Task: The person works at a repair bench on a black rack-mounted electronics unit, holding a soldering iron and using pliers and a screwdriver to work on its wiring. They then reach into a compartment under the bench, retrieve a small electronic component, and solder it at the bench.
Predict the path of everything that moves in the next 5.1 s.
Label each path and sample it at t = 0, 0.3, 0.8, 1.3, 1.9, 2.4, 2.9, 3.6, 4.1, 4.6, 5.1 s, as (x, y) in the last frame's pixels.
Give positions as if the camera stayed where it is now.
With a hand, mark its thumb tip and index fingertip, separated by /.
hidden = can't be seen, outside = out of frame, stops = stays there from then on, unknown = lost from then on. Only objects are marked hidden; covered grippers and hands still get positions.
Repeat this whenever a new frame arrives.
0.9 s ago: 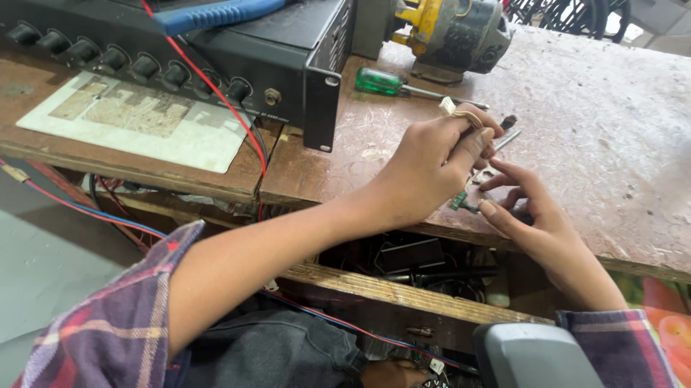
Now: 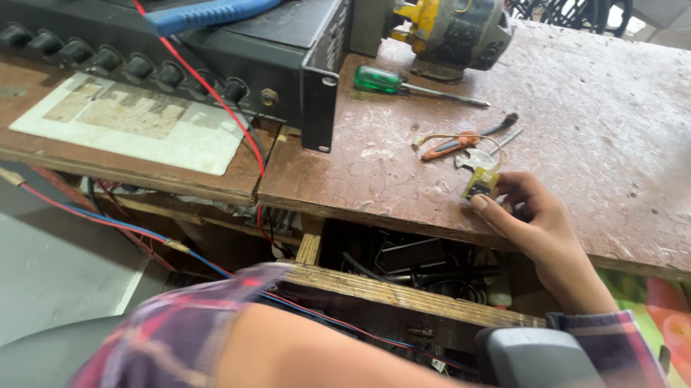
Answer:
small circuit board with potentiometer and wire lead: (480, 184) (486, 182) (490, 193) (504, 193) (503, 173) (504, 178) (510, 165) (482, 173) (483, 165) (484, 157) (487, 150)
left hand: (502, 230)/(491, 205) (506, 225)/(500, 201) (467, 208)/(490, 193) (467, 195)/(505, 175) (482, 166)/(498, 155) (485, 172)/(522, 160) (464, 156)/(494, 150) (461, 178)/(467, 154) (454, 157)/(458, 150) (467, 137)/(450, 150) (460, 136)/(451, 132)
right hand: (480, 207)/(489, 188) (489, 205)/(497, 177) (476, 217)/(488, 185) (495, 208)/(503, 179) (498, 184)/(511, 160) (515, 180)/(508, 169) (509, 181)/(520, 156) (484, 192)/(498, 173) (493, 187)/(500, 159) (486, 176)/(501, 149) (485, 168)/(503, 149)

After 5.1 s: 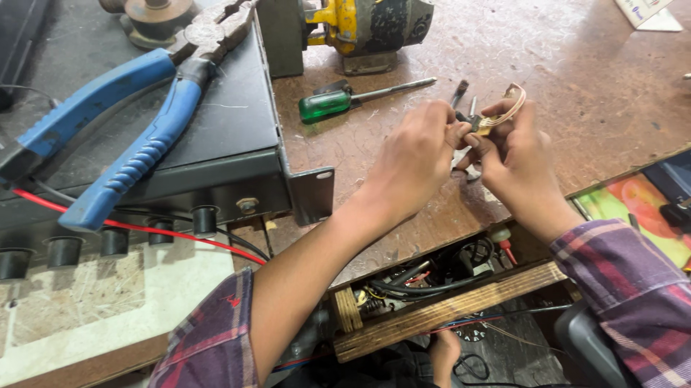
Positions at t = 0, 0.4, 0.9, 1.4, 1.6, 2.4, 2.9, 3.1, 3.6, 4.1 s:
left hand: (457, 126)/(443, 123) (456, 127)/(447, 123) (460, 120)/(443, 128) (455, 134)/(446, 134) (457, 128)/(444, 134) (457, 133)/(449, 124) (457, 130)/(444, 139) (461, 129)/(446, 141) (444, 153)/(461, 135) (459, 127)/(451, 144)
right hand: (477, 138)/(488, 116) (480, 141)/(485, 115) (486, 139)/(487, 114) (487, 143)/(482, 117) (485, 139)/(482, 114) (483, 136)/(487, 108) (492, 141)/(483, 113) (494, 139)/(485, 111) (501, 138)/(483, 107) (494, 137)/(486, 114)

